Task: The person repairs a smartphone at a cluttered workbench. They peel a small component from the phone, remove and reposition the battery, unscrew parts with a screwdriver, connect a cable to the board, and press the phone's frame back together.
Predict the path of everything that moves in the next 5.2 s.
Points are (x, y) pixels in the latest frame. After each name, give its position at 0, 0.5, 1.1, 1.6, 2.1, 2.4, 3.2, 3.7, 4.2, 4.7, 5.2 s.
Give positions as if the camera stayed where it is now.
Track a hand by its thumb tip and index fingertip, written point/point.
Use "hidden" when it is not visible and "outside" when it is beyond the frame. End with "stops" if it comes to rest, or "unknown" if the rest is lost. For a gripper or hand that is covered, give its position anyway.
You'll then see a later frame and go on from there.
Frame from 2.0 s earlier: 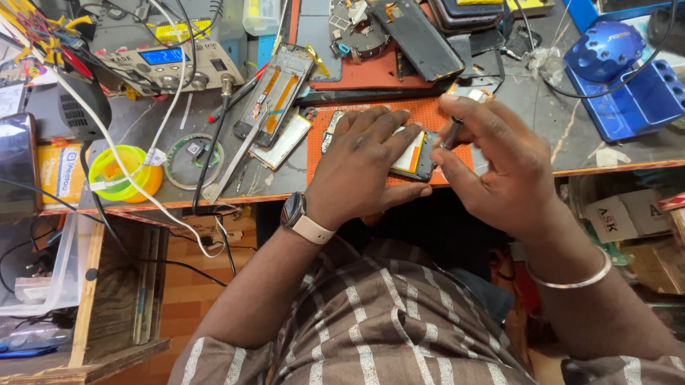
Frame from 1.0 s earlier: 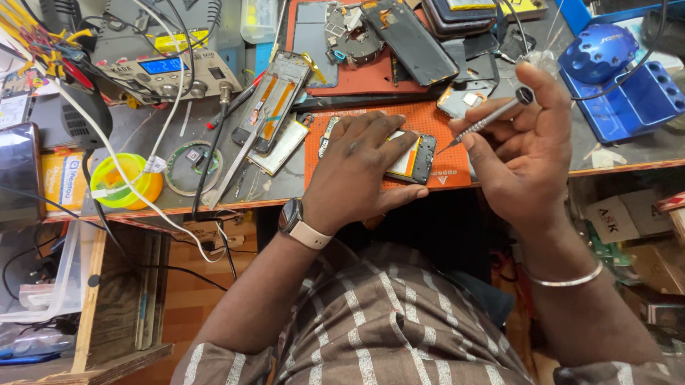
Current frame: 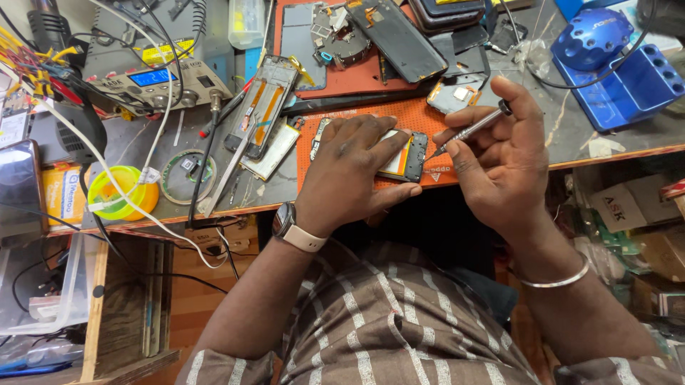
silver precision screwdriver: (471, 128) (444, 124) (425, 123) (430, 122) (436, 116) (442, 115) (484, 112) (497, 117) (490, 135) stops
left hand: (418, 193)/(405, 135) (417, 194)/(404, 136) (415, 193)/(401, 138) (415, 193)/(402, 135) (416, 193)/(402, 136) (415, 194)/(403, 136) (418, 188)/(409, 129) (423, 190)/(396, 112) (425, 192)/(404, 123) stops
right hand: (453, 146)/(499, 91) (439, 141)/(445, 80) (421, 147)/(420, 91) (419, 143)/(422, 81) (416, 140)/(433, 65) (420, 134)/(435, 62) (463, 121)/(504, 92) (474, 125)/(516, 95) (469, 143)/(510, 122) (470, 142)/(512, 117) (470, 138)/(514, 128)

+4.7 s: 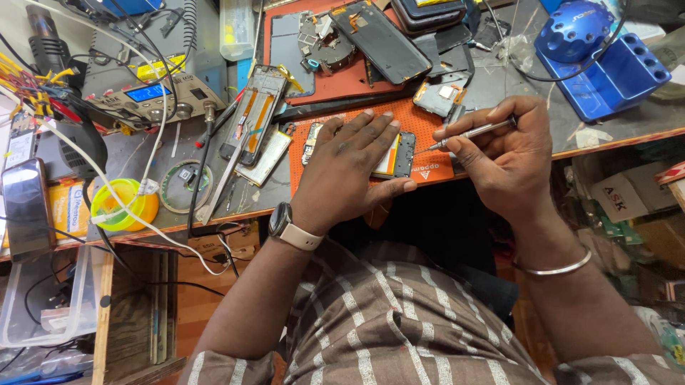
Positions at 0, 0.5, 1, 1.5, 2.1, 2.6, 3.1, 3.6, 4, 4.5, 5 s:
opened smartphone with exposed battery: (386, 156) (386, 157) (391, 160) (362, 152) (362, 152) (354, 150) (357, 109) (306, 109) (311, 112) (309, 115) (313, 109)
silver precision screwdriver: (473, 133) (470, 134) (470, 135) (520, 102) (505, 98) (495, 95) stops
small black plastic phone board cover: (405, 155) (402, 151) (408, 138) (362, 119) (309, 97) (295, 101) (295, 101) hidden hidden hidden hidden
left hand: (415, 190)/(392, 123) (415, 191)/(394, 123) (391, 154)/(394, 127) (343, 123)/(339, 108) (296, 96)/(283, 73) (302, 188)/(294, 178) (315, 189)/(306, 175) (303, 124)/(317, 116) (314, 128)/(324, 122) (311, 131)/(323, 123) (313, 124)/(325, 118)
right hand: (454, 139)/(494, 113) (454, 135)/(496, 123) (453, 138)/(496, 123) (507, 97)/(542, 78) (462, 100)/(484, 77) (373, 183)/(378, 101) (360, 156)/(372, 85) (353, 149)/(354, 105) (360, 148)/(355, 134) (367, 149)/(352, 132) (353, 146)/(343, 129)

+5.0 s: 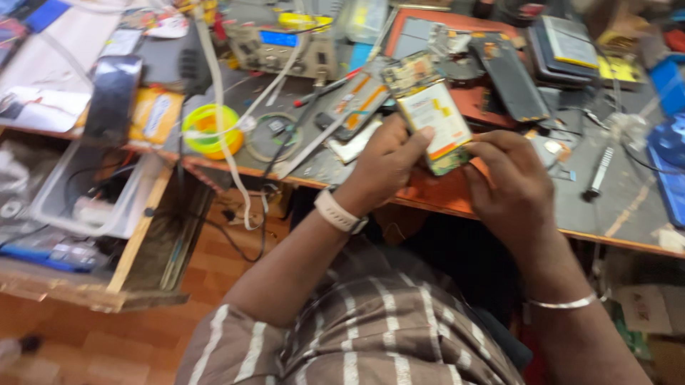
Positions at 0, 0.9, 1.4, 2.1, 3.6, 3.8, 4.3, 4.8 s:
opened smartphone with exposed battery: (430, 113) (469, 134) (460, 127) (455, 102) (413, 160) (443, 113) (427, 107) (433, 109)
black charging cable: hidden hidden (7, 197) (301, 74) (148, 112) (482, 201) (464, 174) (461, 170)
left hand: (430, 127)/(437, 126) (149, 82)/(28, 85) (33, 200)/outside (443, 106)/(455, 114) (397, 169)/(420, 139) (441, 159)/(446, 100) (438, 149)/(436, 108) (443, 149)/(439, 105)
right hand: (464, 161)/(469, 143) (480, 136)/(468, 137) (477, 124)/(462, 127) (520, 143)/(477, 124) (656, 261)/(633, 234) (491, 224)/(484, 211) (466, 185)/(470, 173) (466, 185)/(471, 180)

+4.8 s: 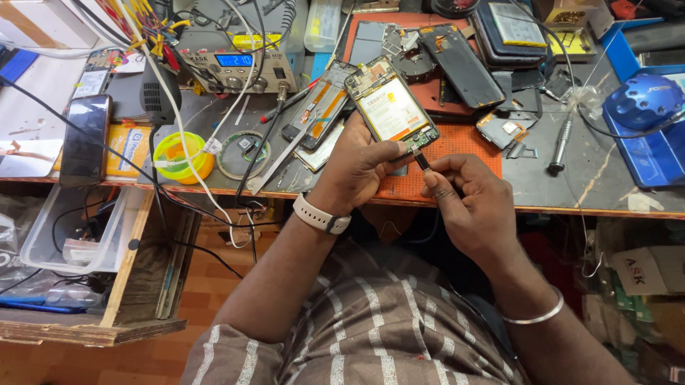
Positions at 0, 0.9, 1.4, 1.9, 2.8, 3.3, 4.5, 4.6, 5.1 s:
opened smartphone with exposed battery: (391, 107) (388, 105) (390, 100) (405, 109) (385, 97) (395, 98) (440, 139) (436, 140) (432, 131)
black charging cable: (423, 163) (426, 159) (430, 158) (437, 173) (429, 155) (426, 159) (429, 214) (426, 217) (426, 211)
left hand: (403, 145)/(395, 103) (404, 142)/(390, 108) (410, 147)/(393, 106) (418, 154)/(406, 109) (403, 144)/(373, 88) (406, 146)/(381, 90) (429, 194)/(429, 119) (435, 197)/(438, 125) (426, 185)/(417, 105)
right hand: (429, 177)/(435, 171) (427, 174)/(439, 170) (429, 171)/(441, 170) (443, 149)/(477, 132) (438, 161)/(446, 111) (434, 165)/(437, 115) (467, 101)/(455, 90) (462, 98)/(453, 91) (457, 97)/(448, 89)

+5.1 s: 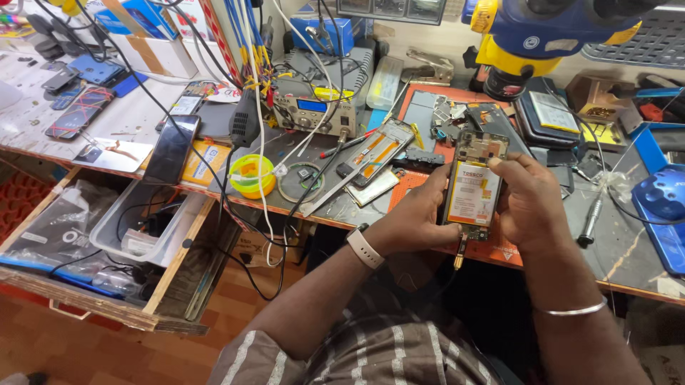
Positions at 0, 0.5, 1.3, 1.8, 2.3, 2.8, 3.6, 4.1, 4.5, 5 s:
left hand: (464, 232)/(463, 164) (459, 235)/(468, 168) (463, 233)/(468, 163) (461, 229)/(463, 155) (461, 233)/(462, 158) (461, 236)/(464, 161) (464, 235)/(477, 190) (460, 229)/(459, 156) (464, 234)/(462, 158) (462, 235)/(464, 159)
right hand: (498, 162)/(490, 155) (471, 158)/(474, 156) (489, 158)/(482, 151) (495, 154)/(496, 145) (492, 170)/(502, 162) (493, 172)/(497, 164) (498, 169)/(521, 131) (497, 160)/(495, 148) (496, 156)/(490, 150) (497, 160)/(492, 153)

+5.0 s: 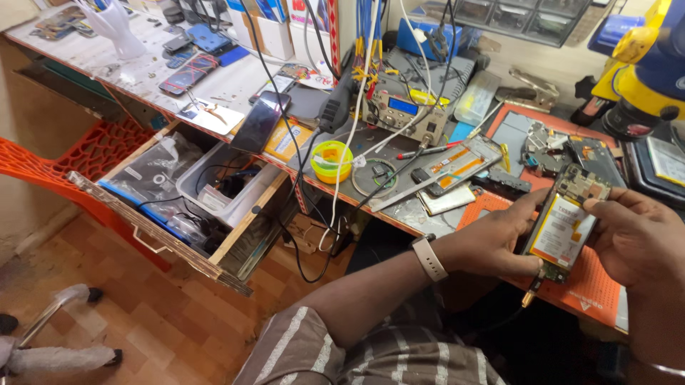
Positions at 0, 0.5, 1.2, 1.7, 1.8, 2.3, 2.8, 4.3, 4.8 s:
opened smartphone with exposed battery: (564, 225) (561, 225) (568, 223) (568, 225) (563, 224) (568, 221) (570, 228) (549, 250) (550, 251)
black charging cable: (529, 296) (530, 296) (530, 295) (534, 297) (531, 296) (534, 293) (533, 298) (535, 321) (535, 326)
left hand: (540, 270)/(560, 193) (537, 266)/(549, 184) (541, 263)/(558, 187) (549, 264)/(565, 184) (546, 259)/(554, 184) (550, 258)/(553, 184) (548, 265)/(562, 188) (531, 209)/(527, 223) (535, 206)/(519, 223)
right hand: (593, 202)/(588, 193) (596, 199)/(585, 187) (595, 202)/(584, 191) (591, 201)/(576, 189) (591, 202)/(573, 189) (598, 204)/(580, 184) (597, 208)/(580, 194) (568, 218)/(554, 211) (557, 220)/(544, 215)

